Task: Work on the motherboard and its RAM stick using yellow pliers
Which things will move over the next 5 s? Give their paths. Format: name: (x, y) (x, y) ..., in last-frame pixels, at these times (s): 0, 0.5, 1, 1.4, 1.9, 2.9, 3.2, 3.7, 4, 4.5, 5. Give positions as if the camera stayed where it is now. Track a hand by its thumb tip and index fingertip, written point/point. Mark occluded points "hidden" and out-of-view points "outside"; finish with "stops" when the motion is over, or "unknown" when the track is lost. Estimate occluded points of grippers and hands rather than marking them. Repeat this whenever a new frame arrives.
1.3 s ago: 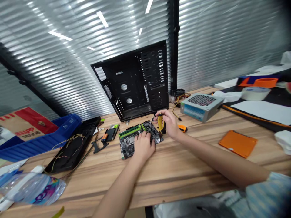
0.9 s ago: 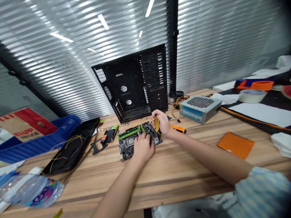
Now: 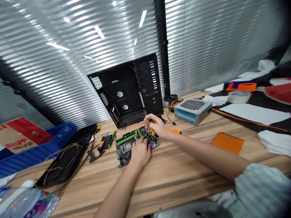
right hand: (150, 126)/(145, 122) (145, 129)/(141, 132) (148, 118)/(140, 128) (149, 119)/(140, 125) (150, 121)/(140, 126) (152, 127)/(141, 130) (148, 133)/(141, 140) (151, 124)/(145, 131) (152, 123)/(147, 126) (151, 123)/(146, 129) (149, 120)/(142, 124)

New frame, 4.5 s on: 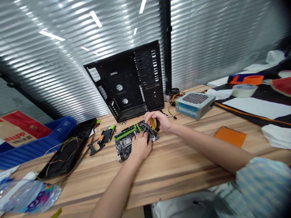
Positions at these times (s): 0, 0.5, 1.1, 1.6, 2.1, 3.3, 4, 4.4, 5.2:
yellow-handled pliers: (154, 126) (154, 125) (154, 124) (155, 124) (156, 125) (158, 120) stops
right hand: (152, 118)/(146, 123) (150, 114)/(142, 118) (151, 116)/(144, 117) (152, 116)/(144, 117) (154, 116)/(146, 116) (159, 113)/(154, 110) (160, 114)/(154, 111) (160, 114)/(155, 111) (158, 115)/(151, 114)

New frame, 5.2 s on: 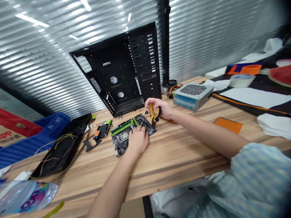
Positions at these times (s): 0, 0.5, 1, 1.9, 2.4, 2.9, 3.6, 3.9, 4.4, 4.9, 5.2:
right hand: (155, 108)/(147, 107) (155, 108)/(147, 107) (150, 107)/(145, 104) (151, 105)/(145, 103) (151, 106)/(148, 104) (151, 109)/(147, 104) (156, 107)/(150, 100) (155, 107)/(149, 101) stops

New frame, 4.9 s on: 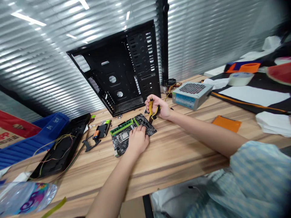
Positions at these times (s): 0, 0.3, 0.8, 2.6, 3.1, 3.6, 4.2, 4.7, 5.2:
yellow-handled pliers: (153, 112) (153, 112) (153, 112) (131, 91) (125, 100) (127, 102) stops
right hand: (154, 105)/(150, 101) (155, 106)/(150, 102) (155, 104)/(151, 100) (126, 78)/(128, 83) (123, 94)/(123, 94) (125, 96)/(124, 96) (125, 98)/(124, 97) (122, 99)/(120, 100) (124, 98)/(122, 100)

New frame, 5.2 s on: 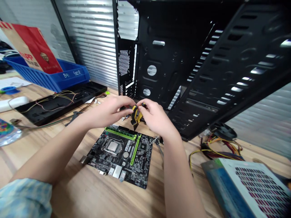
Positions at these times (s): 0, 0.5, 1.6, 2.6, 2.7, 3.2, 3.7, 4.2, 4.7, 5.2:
yellow-handled pliers: (136, 117) (137, 119) (135, 119) (135, 120) (135, 120) (134, 120) (131, 120) (132, 120) (134, 120) (136, 119)
left hand: (136, 111)/(137, 110) (136, 109)/(134, 109) (130, 106)/(128, 107) (129, 108)/(130, 107) (128, 109)/(130, 107) (125, 109)/(129, 105) (120, 111)/(125, 110) (123, 109)/(128, 108) (128, 108)/(132, 106) (131, 109)/(134, 106)
right hand: (140, 107)/(135, 109) (141, 107)/(139, 111) (143, 109)/(141, 111) (144, 110)/(142, 113) (143, 110)/(142, 113) (142, 111)/(140, 114) (137, 111)/(135, 114) (137, 110)/(136, 112) (139, 109)/(138, 112) (143, 110)/(141, 113)

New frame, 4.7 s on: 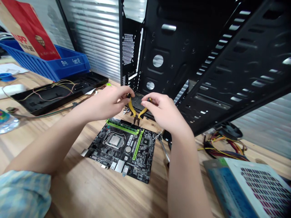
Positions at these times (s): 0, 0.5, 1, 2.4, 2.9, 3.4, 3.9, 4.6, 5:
left hand: (131, 100)/(135, 99) (134, 101)/(137, 98) (136, 102)/(137, 95) (140, 103)/(140, 100) stops

